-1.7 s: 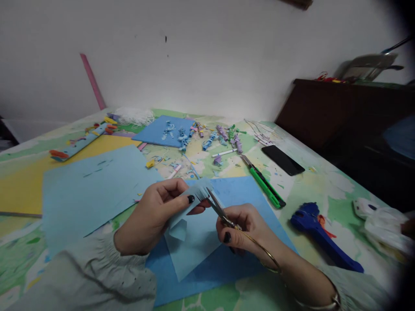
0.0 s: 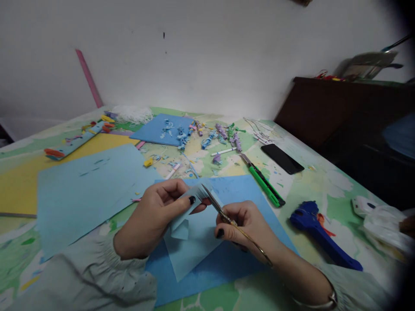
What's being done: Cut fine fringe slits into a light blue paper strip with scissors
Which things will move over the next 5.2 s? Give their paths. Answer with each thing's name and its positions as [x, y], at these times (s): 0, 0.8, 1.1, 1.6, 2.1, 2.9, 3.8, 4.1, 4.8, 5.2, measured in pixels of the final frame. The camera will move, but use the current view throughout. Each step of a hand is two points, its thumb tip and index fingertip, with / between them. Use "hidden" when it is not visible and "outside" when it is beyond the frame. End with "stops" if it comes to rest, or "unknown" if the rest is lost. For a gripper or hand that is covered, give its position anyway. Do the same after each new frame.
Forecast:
light blue paper strip: [191, 200] [191, 200] [191, 201] [191, 201] [190, 204] [188, 209] stops

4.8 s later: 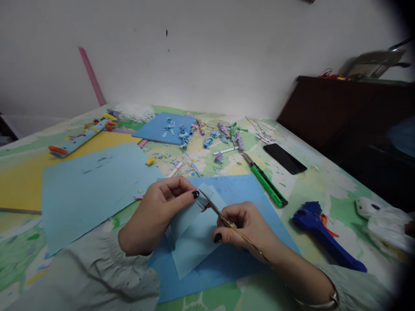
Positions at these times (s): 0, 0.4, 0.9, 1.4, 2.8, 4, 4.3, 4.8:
left hand: [200, 194]/[198, 198] [200, 193]/[198, 199] [201, 193]/[198, 198] [201, 193]/[198, 197] [201, 193]/[198, 198] [200, 194]/[198, 198] [200, 193]/[198, 197] [197, 184]/[194, 187]
right hand: [210, 240]/[227, 238] [211, 240]/[226, 239] [210, 241]/[229, 238] [209, 241]/[229, 239] [209, 241]/[227, 238] [209, 241]/[230, 238] [209, 239]/[229, 239] [215, 233]/[229, 235]

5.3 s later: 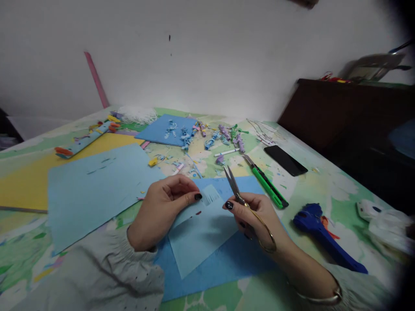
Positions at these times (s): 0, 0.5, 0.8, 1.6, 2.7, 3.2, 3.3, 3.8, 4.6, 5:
gold-handled scissors: [242, 202] [242, 205] [243, 203] [235, 214] [232, 227] [230, 225] stops
light blue paper strip: [196, 206] [202, 219] [202, 220] [194, 199] [198, 209] [197, 209] [198, 210] stops
left hand: [203, 194]/[198, 193] [213, 205]/[208, 204] [214, 210]/[211, 204] [202, 190]/[198, 199] [210, 197]/[213, 203] [209, 196]/[212, 204] [209, 196]/[212, 203] [210, 204]/[209, 207] [207, 198]/[205, 209] [208, 198]/[206, 208]
right hand: [226, 202]/[226, 209] [225, 205]/[226, 210] [228, 202]/[227, 208] [220, 219]/[228, 230] [216, 237]/[229, 242] [212, 237]/[230, 241] [211, 237]/[228, 241] [210, 237]/[230, 240] stops

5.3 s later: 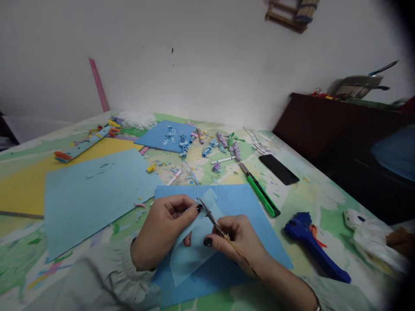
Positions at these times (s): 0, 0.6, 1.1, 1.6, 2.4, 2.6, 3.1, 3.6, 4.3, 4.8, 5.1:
right hand: [201, 241]/[221, 247] [202, 242]/[222, 247] [210, 243]/[219, 250] [212, 245]/[218, 251] [202, 246]/[219, 247] [200, 247]/[218, 248] [202, 246]/[221, 247] [214, 243]/[221, 249] [202, 245]/[217, 246] stops

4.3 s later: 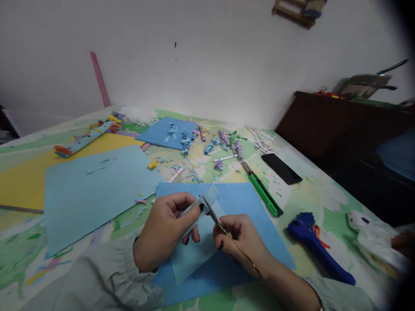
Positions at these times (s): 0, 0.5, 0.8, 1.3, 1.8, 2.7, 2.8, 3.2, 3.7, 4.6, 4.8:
right hand: [206, 244]/[220, 245] [204, 245]/[220, 248] [204, 245]/[221, 247] [216, 244]/[223, 249] [206, 248]/[219, 247] [202, 247]/[222, 247] [203, 246]/[221, 247] [203, 247]/[222, 247] [214, 244]/[223, 250] [204, 247]/[220, 249] [203, 246]/[220, 249]

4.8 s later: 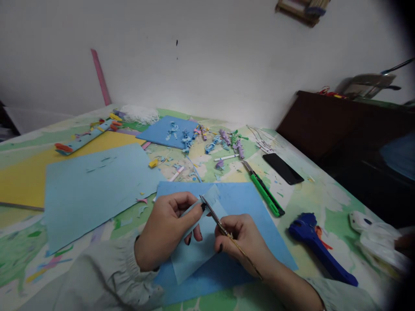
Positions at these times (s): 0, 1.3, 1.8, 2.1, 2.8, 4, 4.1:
right hand: [205, 245]/[221, 249] [205, 242]/[225, 246] [208, 245]/[222, 246] [215, 240]/[222, 248] [207, 246]/[220, 246] [214, 243]/[223, 248] [215, 243]/[224, 249]

